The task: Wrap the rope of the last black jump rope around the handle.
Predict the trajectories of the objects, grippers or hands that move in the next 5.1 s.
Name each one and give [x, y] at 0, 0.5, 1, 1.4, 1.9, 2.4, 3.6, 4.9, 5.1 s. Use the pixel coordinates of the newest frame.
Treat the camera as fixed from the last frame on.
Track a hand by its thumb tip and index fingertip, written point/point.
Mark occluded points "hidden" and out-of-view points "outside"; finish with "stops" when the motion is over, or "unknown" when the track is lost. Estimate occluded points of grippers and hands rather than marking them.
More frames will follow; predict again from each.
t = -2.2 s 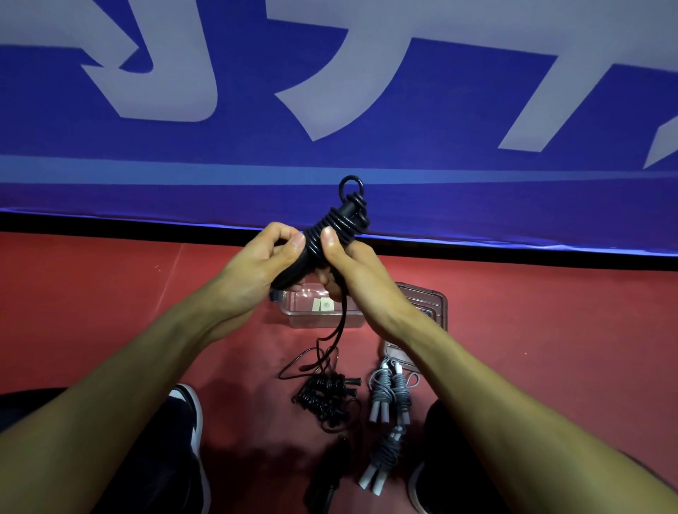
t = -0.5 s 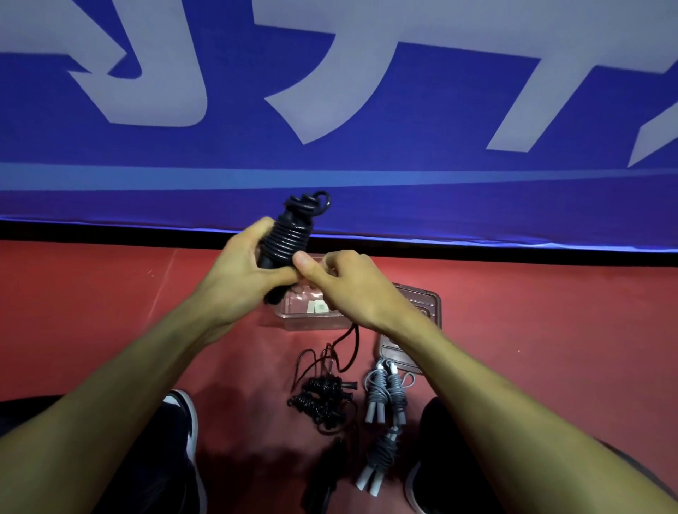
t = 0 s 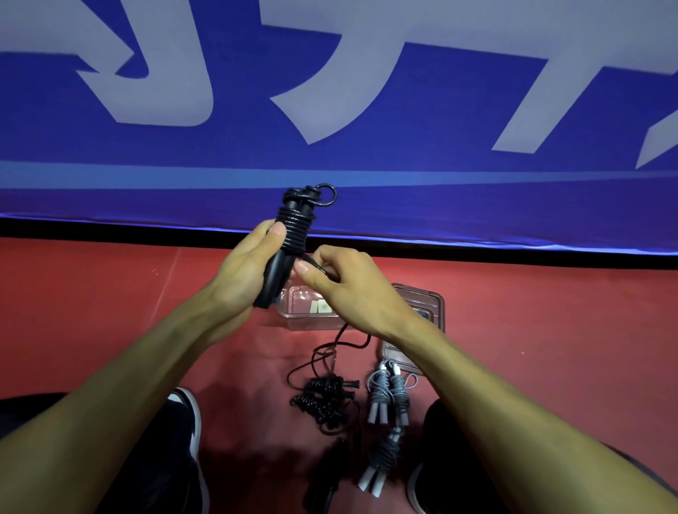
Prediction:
black jump rope with thick handles: [288, 240] [283, 254] [293, 252] [286, 254] [296, 258] [286, 260] [316, 276] [300, 263] [302, 263]
left hand: [284, 226]/[302, 237] [325, 276]/[304, 247] [309, 247]/[320, 240] [313, 260]/[298, 244] [322, 265]/[317, 246] [318, 274]/[306, 248] [323, 268]/[337, 261] [324, 260]/[320, 258] [319, 274]/[322, 263]
right hand: [296, 262]/[323, 287] [309, 278]/[322, 297] [302, 272]/[321, 297] [292, 284]/[307, 302] [316, 275]/[323, 296] [309, 288]/[316, 307] [310, 298]/[327, 305] [304, 290]/[316, 297] [306, 291]/[314, 297]

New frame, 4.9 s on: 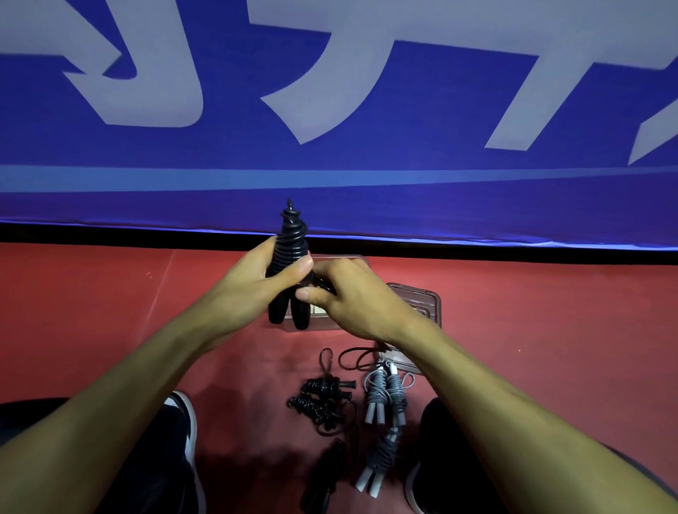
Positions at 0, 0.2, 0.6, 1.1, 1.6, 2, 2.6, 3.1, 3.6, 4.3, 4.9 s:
black jump rope with thick handles: [290, 264] [292, 264] [291, 268] [272, 246] [283, 263] [289, 262] [280, 261] [284, 270] [294, 276] [293, 277] [295, 287]
left hand: [314, 260]/[311, 259] [309, 275]/[313, 264] [319, 269]/[311, 257] [294, 234]/[295, 242] [323, 280]/[296, 258] [293, 247]/[310, 255] [299, 252]/[294, 245] [321, 264]/[295, 253] [299, 273]/[316, 256] [315, 263]/[317, 257] [316, 281]/[314, 274]
right hand: [295, 291]/[307, 298] [297, 292]/[305, 298] [286, 299]/[293, 288] [299, 280]/[322, 305] [279, 296]/[310, 309] [292, 280]/[309, 303] [291, 281]/[324, 304] [278, 298]/[308, 309] [285, 298]/[316, 311] [278, 297]/[292, 304] [276, 304]/[277, 309]

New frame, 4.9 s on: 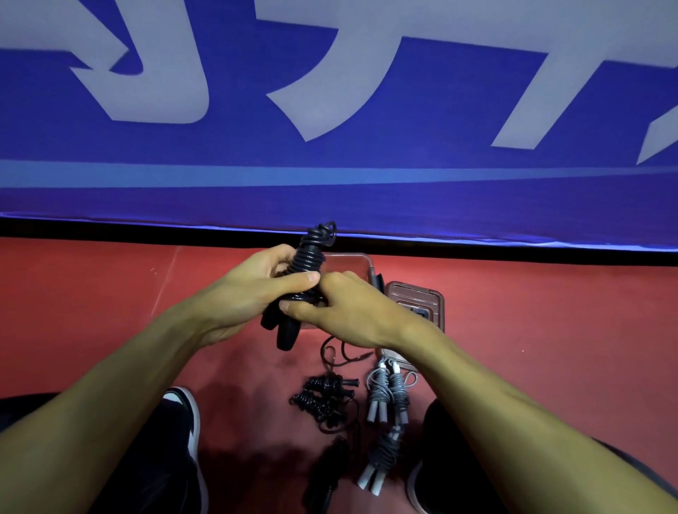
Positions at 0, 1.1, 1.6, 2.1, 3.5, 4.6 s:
black jump rope with thick handles: [301, 284] [302, 267] [284, 245] [300, 249] [285, 265] [282, 251]
left hand: [322, 279]/[319, 272] [305, 259]/[324, 257] [311, 243]/[292, 237] [298, 245]/[317, 241] [309, 233]/[308, 236] [290, 221]/[304, 227]
right hand: [282, 301]/[282, 306] [290, 291]/[296, 302] [284, 290]/[330, 310] [295, 272]/[322, 302] [280, 288]/[330, 304] [296, 278]/[315, 295]

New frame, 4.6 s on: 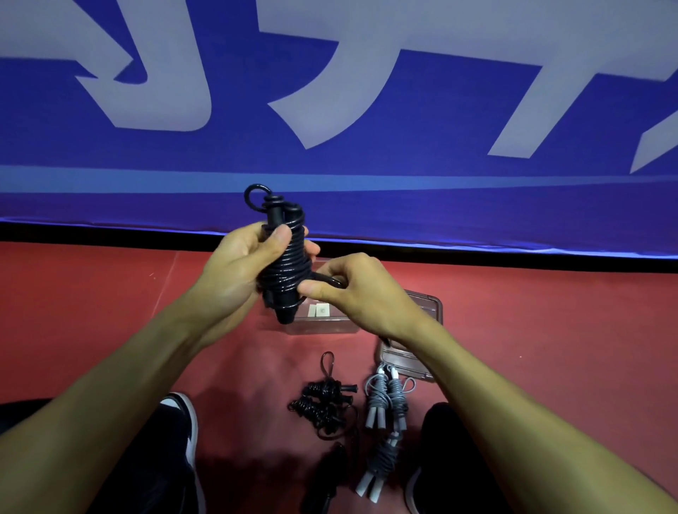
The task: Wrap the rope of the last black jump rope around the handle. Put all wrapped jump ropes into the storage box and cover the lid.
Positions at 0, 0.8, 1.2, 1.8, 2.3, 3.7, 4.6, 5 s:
black jump rope with thick handles: [283, 258] [283, 264] [290, 274] [279, 272] [286, 266] [318, 278] [313, 308] [316, 309]
left hand: [291, 228]/[304, 234] [294, 247]/[293, 234] [320, 258]/[298, 244] [309, 243]/[285, 244] [278, 230]/[290, 226] [293, 277]/[289, 270] [302, 304]/[307, 304] [305, 306]/[310, 305]
right hand: [297, 284]/[315, 301] [301, 279]/[315, 306] [281, 307]/[303, 303] [293, 297]/[301, 287] [286, 302]/[310, 283] [342, 292]/[338, 269] [327, 314]/[329, 308] [323, 313]/[332, 315]

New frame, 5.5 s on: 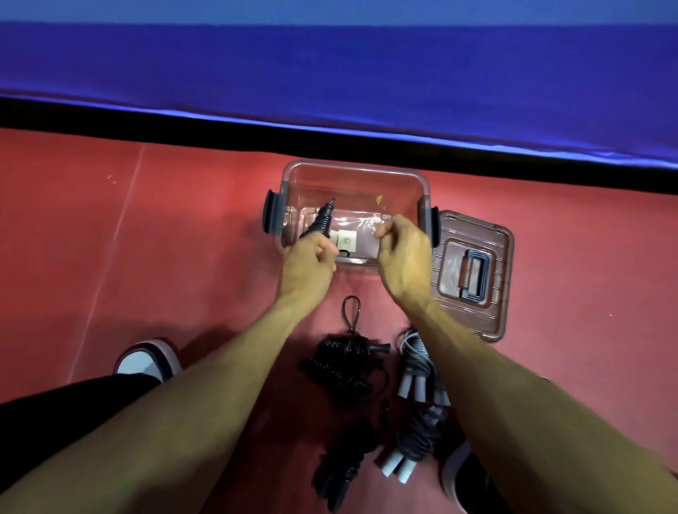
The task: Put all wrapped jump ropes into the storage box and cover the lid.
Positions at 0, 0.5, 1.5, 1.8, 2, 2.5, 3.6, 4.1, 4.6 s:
black jump rope with slim handles: [351, 350] [353, 354] [372, 204] [359, 206] [353, 215] [346, 243] stops
black jump rope with slim handles: [337, 379] [337, 379] [337, 379] [337, 379] [337, 379] [337, 379] [350, 336] [394, 202] [381, 188]
left hand: [322, 254]/[339, 255] [332, 358]/[349, 326] [391, 209]/[386, 223] [370, 198]/[369, 219] [359, 205]/[350, 209] [317, 227]/[329, 223] [345, 331]/[340, 315] [374, 203]/[377, 187] [376, 202]/[365, 186]
right hand: [394, 241]/[377, 238] [370, 370]/[372, 326] [362, 231]/[367, 224] [357, 228]/[362, 228] [348, 228]/[353, 226] [377, 226]/[366, 228] [347, 352]/[359, 334] [383, 205]/[404, 203] [375, 192]/[393, 186]

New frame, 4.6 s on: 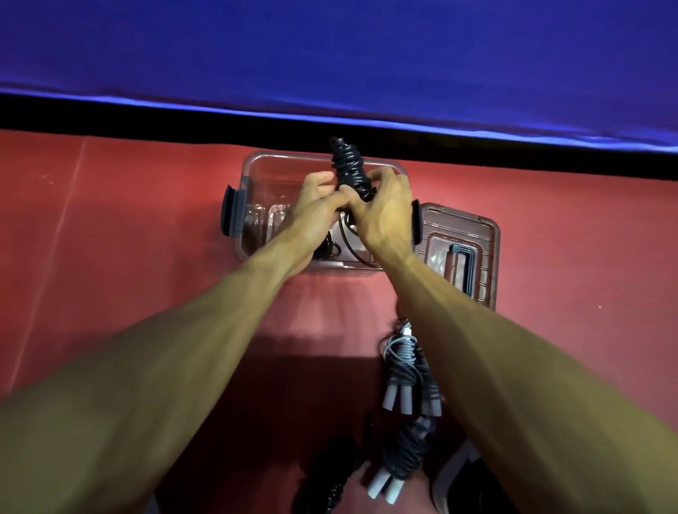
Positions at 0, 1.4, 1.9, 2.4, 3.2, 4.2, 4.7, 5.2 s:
black jump rope with slim handles: [354, 180] [357, 238] stops
black jump rope with thick handles: [328, 478] [328, 478] [333, 470] [340, 358] [347, 214] [344, 227] stops
light gray jump rope with white handles: [400, 368] [400, 368] [400, 368] [400, 368] [400, 368] [404, 365] [402, 366] [422, 347]
left hand: [348, 197]/[336, 178] [318, 447]/[314, 419] [348, 480]/[328, 448] [363, 355]/[361, 328] [343, 215]/[352, 200] [403, 375]/[402, 369] [412, 381]/[376, 347] [436, 368]/[421, 338]
right hand: [347, 186]/[367, 178] [354, 418]/[355, 422] [342, 437]/[344, 432] [357, 299]/[365, 317] [377, 211]/[373, 192] [420, 360]/[418, 358] [418, 365]/[414, 354] [449, 315]/[437, 311]

